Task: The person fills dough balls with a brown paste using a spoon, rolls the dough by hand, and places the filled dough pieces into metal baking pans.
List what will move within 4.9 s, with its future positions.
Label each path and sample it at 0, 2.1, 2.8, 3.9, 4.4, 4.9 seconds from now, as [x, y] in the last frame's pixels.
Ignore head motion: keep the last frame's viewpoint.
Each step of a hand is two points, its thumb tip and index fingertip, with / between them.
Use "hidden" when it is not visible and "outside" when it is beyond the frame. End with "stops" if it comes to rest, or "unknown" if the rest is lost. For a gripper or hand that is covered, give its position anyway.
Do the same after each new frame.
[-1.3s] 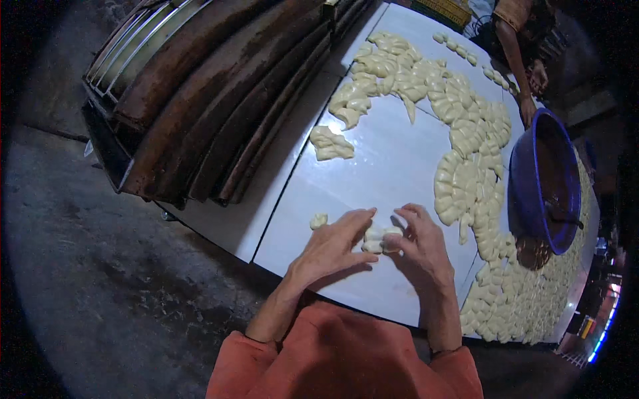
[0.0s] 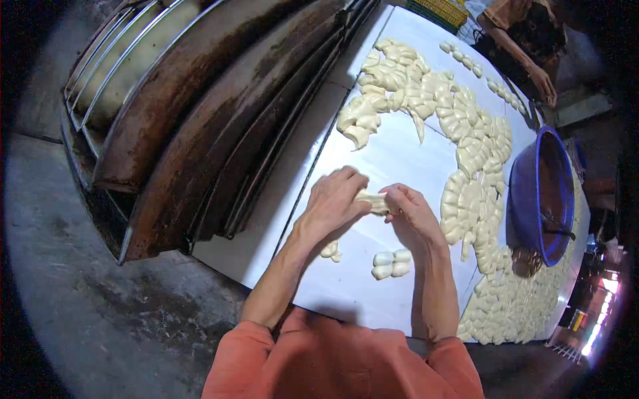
pale dough piece: [373, 203] [532, 217] [483, 232] [447, 233] [441, 249] [414, 265]
left hand: [366, 210]/[364, 181] [472, 255]/[469, 239] [471, 226]/[475, 228] [439, 233]/[440, 223] [438, 248]/[437, 238] [380, 233]/[371, 210]
right hand: [386, 203]/[379, 195] [530, 211]/[529, 213] [496, 222]/[493, 212] [444, 235]/[448, 223] [452, 241]/[441, 237] [421, 260]/[418, 259]

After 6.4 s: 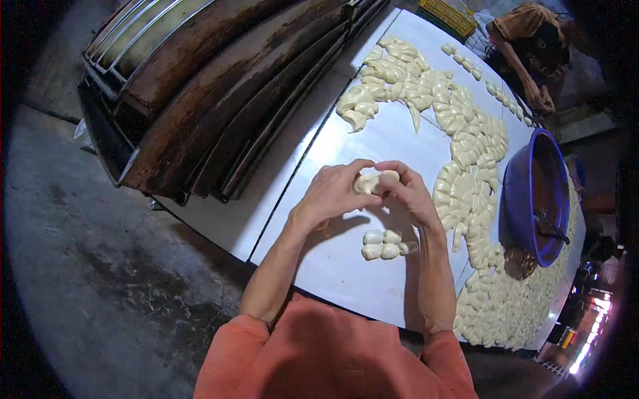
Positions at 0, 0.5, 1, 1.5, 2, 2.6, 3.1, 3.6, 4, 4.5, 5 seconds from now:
cluster of filled dough balls: [381, 244] [381, 244] [381, 244] [381, 244] [381, 244] [381, 244] [381, 244] [381, 244] [381, 244] [381, 244] [401, 246]
pale dough piece: [373, 184] [388, 201] [440, 212] [475, 218] [539, 220] [538, 222] [451, 202] [423, 202] [427, 213] [418, 231] [404, 239]
left hand: [372, 196]/[368, 179] [359, 196]/[368, 181] [414, 220]/[414, 186] [476, 220]/[473, 189] [476, 253]/[479, 236] [475, 248]/[471, 238] [433, 197]/[432, 194] [421, 182]/[420, 180] [421, 205]/[429, 199] [415, 226]/[410, 213] [388, 258]/[396, 225]
right hand: [380, 181]/[378, 169] [386, 207]/[390, 199] [444, 217]/[442, 198] [473, 226]/[480, 216] [549, 215]/[545, 214] [547, 206]/[543, 207] [445, 214]/[455, 193] [422, 215]/[418, 204] [427, 206]/[433, 202] [422, 243]/[426, 229] [401, 256]/[404, 231]

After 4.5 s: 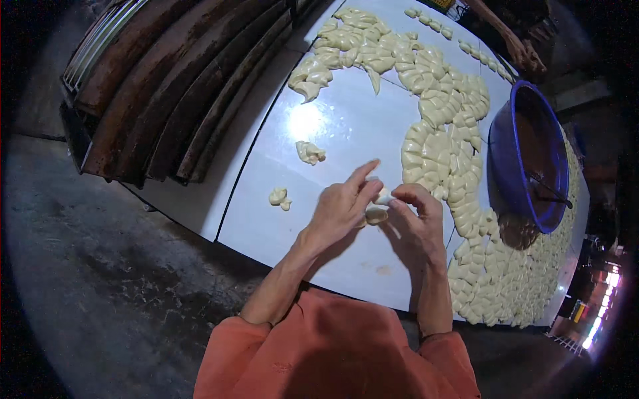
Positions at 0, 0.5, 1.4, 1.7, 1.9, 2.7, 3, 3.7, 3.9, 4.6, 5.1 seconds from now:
pale dough piece: [381, 195] [370, 206] [373, 204] stops
pale dough lump: [310, 153] [310, 153] [321, 156] [299, 177] [282, 190] [283, 200] [298, 201] [327, 194] [347, 196] [492, 185] [512, 171]
left hand: [378, 191]/[376, 178] [359, 229]/[363, 192] [287, 208]/[279, 189] [284, 200]/[283, 195] [277, 198]/[276, 193] [281, 207]/[267, 174] [290, 214]/[292, 198] [322, 201]/[319, 181] [336, 210]/[323, 174] [448, 231]/[438, 169] [417, 228]/[416, 208]
right hand: [391, 209]/[393, 193] [371, 225]/[371, 198] [327, 144]/[319, 139] [292, 179]/[300, 171] [281, 193]/[281, 184] [283, 197]/[280, 186] [287, 206]/[291, 202] [326, 189]/[324, 185] [350, 188]/[350, 184] [504, 183]/[506, 172] [507, 174]/[506, 173]

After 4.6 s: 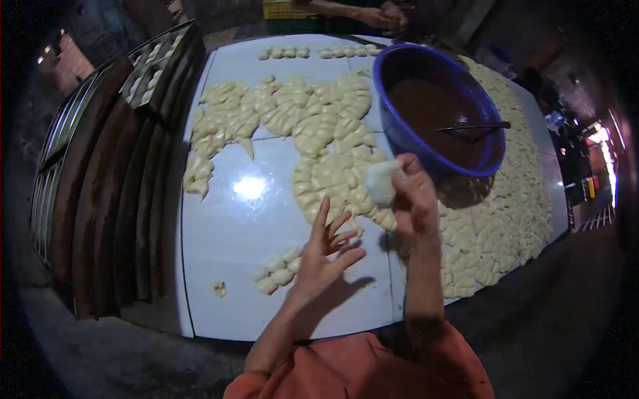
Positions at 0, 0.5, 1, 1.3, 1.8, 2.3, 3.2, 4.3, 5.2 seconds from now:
pale dough lump: [382, 183] [426, 139] [377, 178] [300, 209] [281, 225] [296, 231] [313, 254] stops
pale dough piece: hidden hidden hidden hidden hidden hidden hidden [211, 177] [224, 183]
left hand: [360, 250]/[326, 198] [335, 260]/[331, 240] [349, 197]/[359, 190] [282, 210]/[290, 205] [276, 209]/[282, 204] [292, 233]/[298, 219] [307, 262]/[301, 243] [202, 183]/[201, 170] [216, 174]/[218, 164]
right hand: [395, 173]/[396, 157] [423, 145]/[422, 145] [383, 149]/[378, 147] [308, 222]/[310, 192] [291, 226]/[286, 217] [295, 223]/[301, 215] [349, 243]/[357, 229] [211, 174]/[223, 168] [226, 188]/[228, 188]

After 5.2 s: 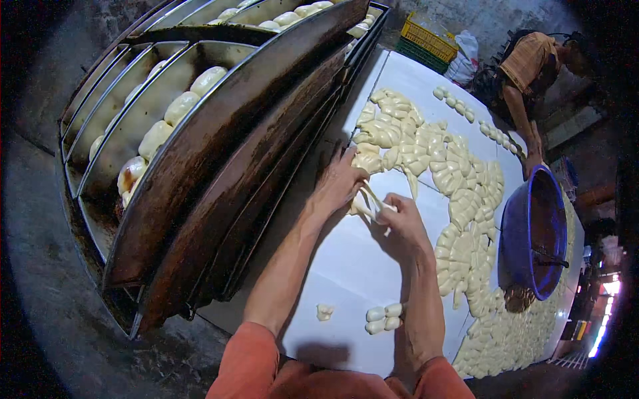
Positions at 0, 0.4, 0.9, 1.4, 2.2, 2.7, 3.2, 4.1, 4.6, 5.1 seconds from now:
cluster of filled dough balls: [384, 318] [384, 318] [384, 318] [384, 318] [384, 318] [384, 318] [384, 318] [384, 318] [384, 318] [416, 310]
pale dough piece: [379, 209] [389, 215] [420, 232] [445, 269] [535, 255] [537, 264] [453, 277] [449, 275] [441, 294] [424, 301]
left hand: [358, 186]/[366, 177] [376, 218]/[384, 197] [373, 227]/[374, 207] [436, 286]/[430, 259] [469, 307]/[465, 284] [470, 308]/[467, 294] [442, 271]/[444, 267] [444, 279]/[446, 268] [438, 291]/[437, 280] [410, 320]/[412, 300]
right hand: [381, 217]/[380, 216] [389, 211]/[392, 206] [423, 233]/[418, 220] [446, 273]/[450, 261] [542, 251]/[540, 246] [545, 251]/[541, 251] [454, 291]/[461, 267] [449, 283]/[460, 269] [448, 297]/[451, 282] [422, 317]/[430, 291]

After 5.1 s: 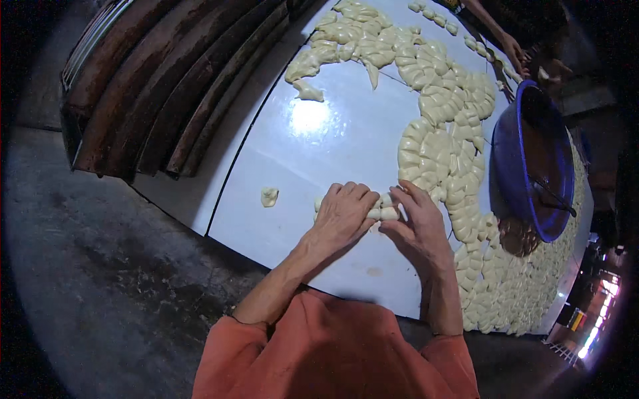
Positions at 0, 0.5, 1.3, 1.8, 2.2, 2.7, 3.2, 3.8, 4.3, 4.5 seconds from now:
cluster of filled dough balls: [375, 207] [352, 211] [63, 146] hidden outside outside outside outside hidden hidden
pale dough lump: [389, 213] [370, 214] hidden hidden hidden hidden hidden hidden hidden hidden
small dough scrap: [270, 197] [270, 197] [270, 197] [270, 197] [270, 197] [270, 197] [270, 197] [270, 197] [270, 197] [302, 186]
pale dough piece: [388, 200] [366, 201] hidden hidden hidden hidden hidden hidden hidden hidden
small dough piece: [310, 93] [310, 93] [310, 93] [310, 93] [310, 93] [310, 93] [310, 93] [305, 89] [298, 145] [294, 182]
left hand: [374, 226]/[375, 199] [351, 237]/[351, 186] [136, 179]/[131, 130] outside outside outside outside unknown
right hand: [387, 221]/[396, 189] [364, 230]/[365, 189] [166, 161]/[156, 99] outside outside outside outside [312, 102]/[329, 86] [310, 152]/[323, 137] [300, 193]/[309, 170]

